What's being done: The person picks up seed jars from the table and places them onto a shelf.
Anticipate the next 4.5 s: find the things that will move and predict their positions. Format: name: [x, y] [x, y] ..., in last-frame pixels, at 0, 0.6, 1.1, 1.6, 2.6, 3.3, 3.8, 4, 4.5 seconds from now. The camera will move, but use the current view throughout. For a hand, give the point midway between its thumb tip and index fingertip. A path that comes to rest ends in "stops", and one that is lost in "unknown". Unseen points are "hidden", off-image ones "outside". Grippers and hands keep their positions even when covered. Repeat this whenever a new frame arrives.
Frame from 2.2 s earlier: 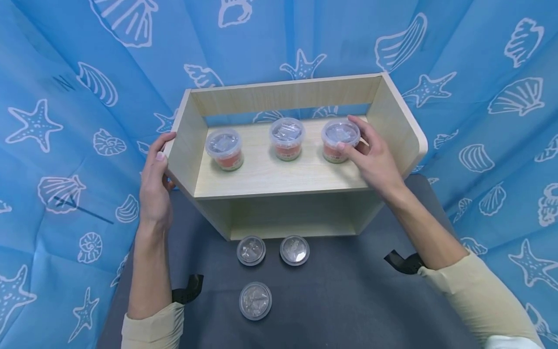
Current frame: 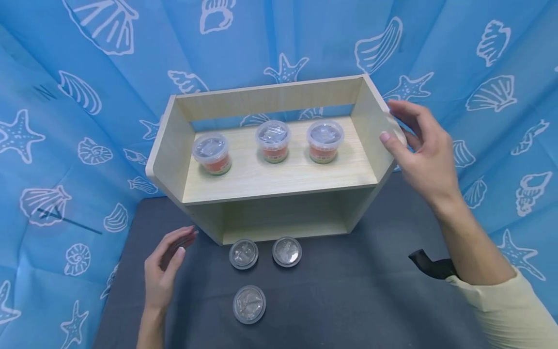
clear-lidded jar of dark seeds: [249, 304] [249, 304] [249, 304] [249, 304] [254, 306] [256, 294] [251, 283] [246, 274] [243, 260]
left hand: [191, 239] [223, 260] [246, 278] [263, 296] [270, 305] [270, 292] [265, 278] [259, 269] [255, 255]

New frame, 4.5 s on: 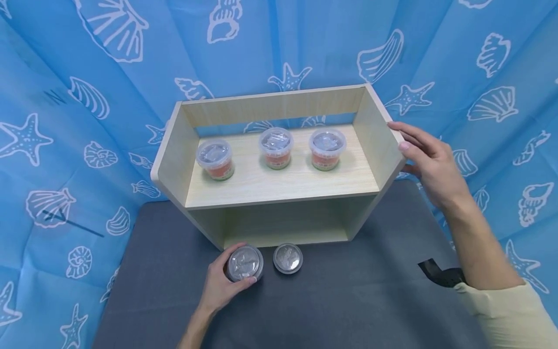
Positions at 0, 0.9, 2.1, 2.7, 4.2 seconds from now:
clear-lidded jar of dark seeds: [245, 265] [238, 235] [245, 226] stops
left hand: [256, 260] [248, 229] [253, 221] [252, 224] [243, 240]

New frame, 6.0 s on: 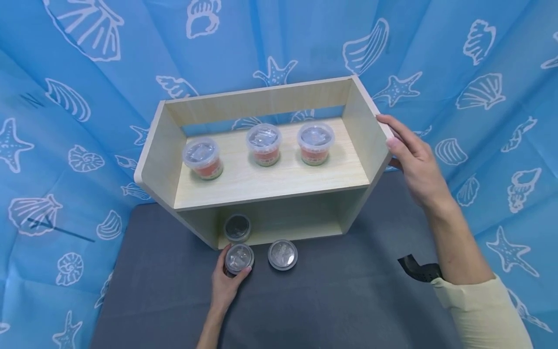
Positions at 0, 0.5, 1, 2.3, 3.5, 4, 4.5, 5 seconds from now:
clear-lidded jar of dark seeds: [239, 259] [238, 260] [246, 256] [269, 226] [279, 220] stops
left hand: [246, 257] [245, 255] [252, 252] [277, 222] [286, 216] [288, 217] stops

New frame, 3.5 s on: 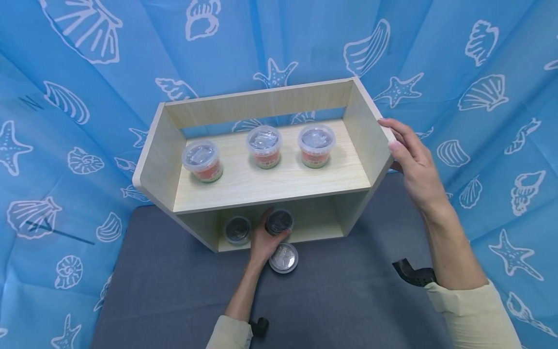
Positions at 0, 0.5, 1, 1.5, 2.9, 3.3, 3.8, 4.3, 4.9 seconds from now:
clear-lidded jar of dark seeds: [283, 258] [283, 258] [283, 258] [283, 258] [283, 258] [283, 258] [287, 259] [301, 255] [311, 244]
left hand: [287, 218] [289, 219] [289, 220] [286, 223] [286, 254] [290, 257] [295, 257] [309, 252] [317, 241]

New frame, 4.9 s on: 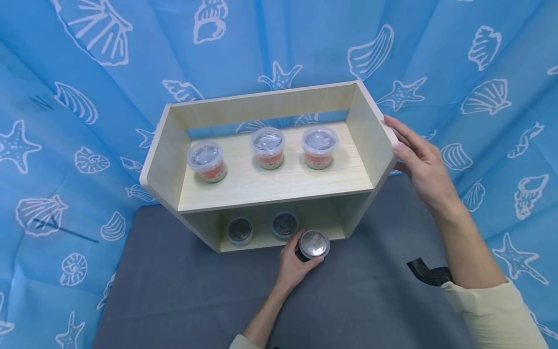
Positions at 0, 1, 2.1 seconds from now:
clear-lidded jar of dark seeds: [313, 245] [323, 231] [325, 225]
left hand: [320, 242] [329, 228] [331, 223]

